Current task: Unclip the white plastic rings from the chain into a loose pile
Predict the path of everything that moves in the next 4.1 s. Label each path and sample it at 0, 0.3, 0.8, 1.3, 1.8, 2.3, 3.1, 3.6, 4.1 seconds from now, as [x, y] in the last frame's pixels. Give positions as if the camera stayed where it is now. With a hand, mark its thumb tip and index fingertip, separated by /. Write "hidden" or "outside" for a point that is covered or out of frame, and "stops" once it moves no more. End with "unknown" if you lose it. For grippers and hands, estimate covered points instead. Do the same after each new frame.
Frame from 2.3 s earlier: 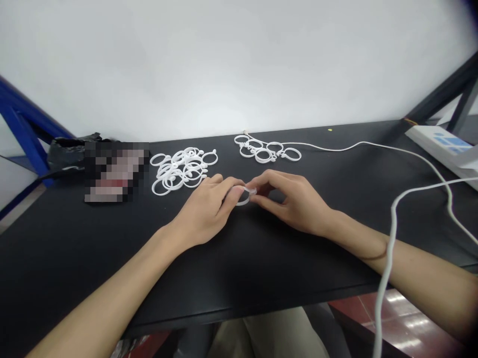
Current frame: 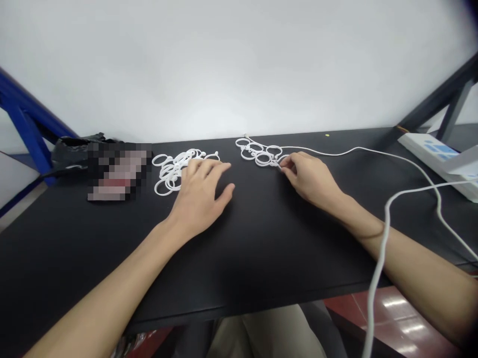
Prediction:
white plastic ring: [285, 161] [255, 182] [248, 191] [245, 201] [245, 199] [243, 200] hidden hidden hidden
white plastic ring: [265, 157] [265, 157] [265, 157] [265, 157] [265, 157] [265, 157] [262, 174] [262, 177] [253, 163]
left hand: [231, 184]/[233, 167] [244, 195]/[244, 175] [245, 194]/[243, 179] [241, 193]/[241, 196] [255, 210]/[252, 187] [253, 208]/[250, 192] [233, 184]/[235, 175] [241, 194]/[244, 191] [240, 192]/[241, 190]
right hand: [285, 169]/[283, 169] [262, 184]/[258, 183] [254, 204]/[252, 200] [254, 201]/[246, 184] [254, 193]/[256, 194] [256, 198]/[253, 197] [263, 179]/[264, 180] [258, 179]/[256, 177] [263, 168]/[262, 172]

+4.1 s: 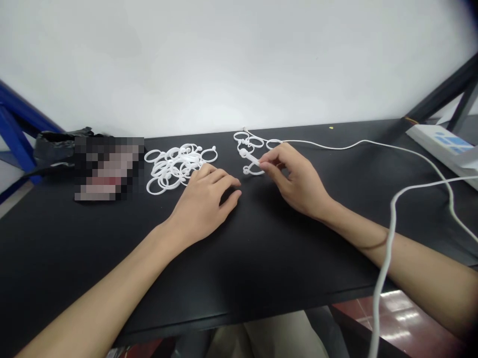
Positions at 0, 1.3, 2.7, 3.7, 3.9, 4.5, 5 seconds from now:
white plastic ring: [252, 159] [258, 198] [243, 186] [242, 188] [223, 172] hidden hidden
white plastic ring: [255, 169] [236, 198] [237, 199] [237, 199] [237, 199] [237, 193] [239, 193]
left hand: [239, 191]/[240, 188] [235, 187]/[239, 186] [243, 195]/[240, 179] [249, 197]/[244, 179] [230, 179]/[227, 161] [242, 197]/[243, 174] [248, 198]/[242, 184]
right hand: [264, 164]/[262, 169] [255, 176]/[251, 187] [256, 188]/[244, 178] [256, 184]/[250, 179] [249, 194]/[246, 175] [252, 198]/[244, 197] [254, 190]/[250, 187]

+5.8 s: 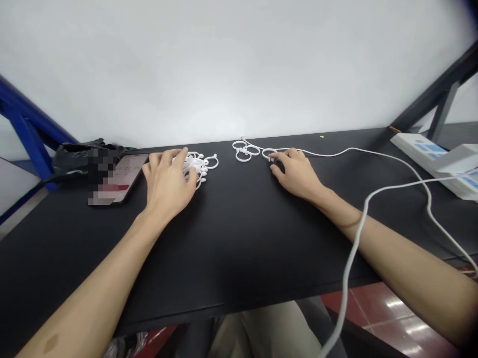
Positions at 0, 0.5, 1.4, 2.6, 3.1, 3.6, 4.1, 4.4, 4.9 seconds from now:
white plastic ring: [270, 153] [244, 186] [237, 195] [237, 195] hidden hidden hidden hidden hidden
white plastic ring: [252, 150] [252, 150] [252, 150] [252, 150] [252, 150] [252, 156] [236, 181] [235, 183] [234, 187]
left hand: [194, 167]/[190, 150] [237, 194]/[242, 178] [246, 199]/[241, 187] [247, 204]/[242, 188] [188, 161]/[184, 150] [197, 164]/[191, 153] [230, 182]/[231, 184] [238, 193]/[235, 197] [238, 195]/[237, 199]
right hand: [272, 166]/[271, 156] [250, 188]/[250, 188] [249, 194]/[246, 191] [249, 193]/[247, 192] [256, 167]/[252, 152] [255, 162]/[254, 164] [244, 179]/[240, 179] [244, 187]/[237, 182] [246, 189]/[238, 185]

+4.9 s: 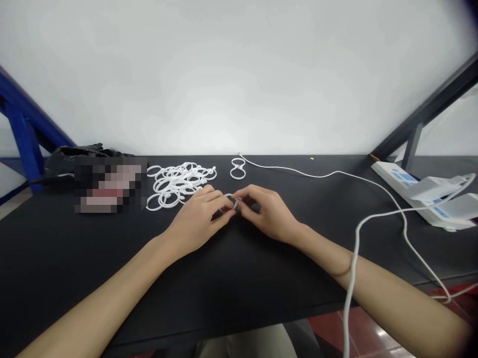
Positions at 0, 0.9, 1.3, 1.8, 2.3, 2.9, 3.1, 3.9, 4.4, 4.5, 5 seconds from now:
white plastic ring: [229, 202] [220, 191] hidden hidden hidden hidden hidden hidden hidden hidden hidden
white plastic ring: [238, 173] [238, 173] [240, 180] [228, 203] [228, 201] [226, 195] [225, 195] [228, 197] hidden hidden hidden
white plastic ring: [238, 162] [238, 162] [238, 162] [238, 162] [238, 162] [238, 162] [238, 162] [238, 162] [238, 162] [238, 162] [232, 172]
left hand: [232, 210]/[231, 213] [225, 196]/[226, 198] [192, 177]/[200, 172] [226, 206]/[229, 205] [223, 201]/[222, 200] [232, 207]/[232, 211] [230, 208]/[230, 210] [231, 207]/[230, 207] [208, 182]/[211, 181] [192, 174]/[195, 173] [189, 173]/[187, 172]
right hand: [241, 204]/[233, 200] [237, 193]/[232, 183] [244, 190]/[240, 183] [232, 212]/[230, 209] [235, 209]/[233, 210] [235, 204]/[234, 191] [235, 203]/[231, 196] [240, 199]/[238, 196] [241, 198]/[239, 188] [241, 191]/[241, 184] [241, 176]/[238, 176]

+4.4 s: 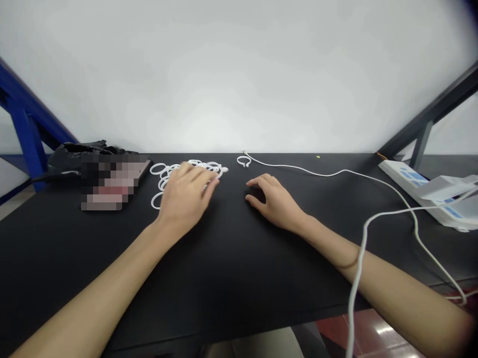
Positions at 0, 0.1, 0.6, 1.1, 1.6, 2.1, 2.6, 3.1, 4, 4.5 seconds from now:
white plastic ring: [243, 160] [243, 160] [239, 170] [238, 195] [231, 204] [231, 200] [229, 201] hidden hidden hidden
left hand: [216, 180]/[218, 179] [200, 172]/[201, 171] [196, 171]/[194, 170] [230, 194]/[232, 195] [231, 195]/[232, 196] [241, 209]/[238, 193] [241, 209]/[234, 196] [213, 179]/[209, 164] [236, 210]/[238, 205] [206, 178]/[206, 180]
right hand: [248, 197]/[246, 187] [248, 190]/[248, 183] [247, 174]/[245, 174] [248, 197]/[242, 193] [243, 207]/[240, 200] [245, 202]/[241, 199] [243, 201]/[240, 202] [243, 205]/[239, 197] [249, 198]/[248, 186] [249, 199]/[248, 188]

